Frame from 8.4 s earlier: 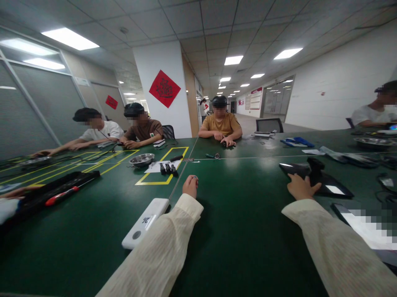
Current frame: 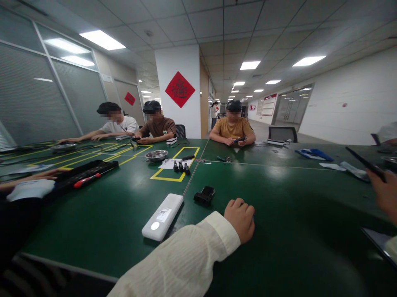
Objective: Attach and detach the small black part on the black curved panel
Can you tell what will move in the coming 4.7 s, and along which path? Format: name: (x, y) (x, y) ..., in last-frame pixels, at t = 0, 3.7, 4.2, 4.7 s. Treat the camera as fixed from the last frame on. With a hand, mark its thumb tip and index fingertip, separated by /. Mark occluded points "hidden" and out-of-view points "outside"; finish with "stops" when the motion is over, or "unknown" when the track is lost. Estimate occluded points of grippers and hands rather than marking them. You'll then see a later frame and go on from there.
black curved panel: (367, 163) (235, 209) stops
left hand: (254, 220)/(253, 215) (273, 258)/(279, 254) (274, 259)/(280, 254) (274, 261)/(280, 255)

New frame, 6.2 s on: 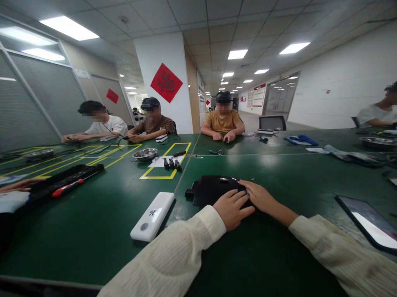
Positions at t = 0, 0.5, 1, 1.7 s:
black curved panel: (218, 192) (218, 188) (219, 186) (225, 189)
left hand: (242, 220)/(254, 208) (236, 208)/(245, 199) (230, 195)/(235, 186) (234, 207)/(244, 201)
right hand: (247, 189)/(238, 183) (246, 189)/(237, 184) (251, 195)/(237, 184) (251, 202)/(243, 196)

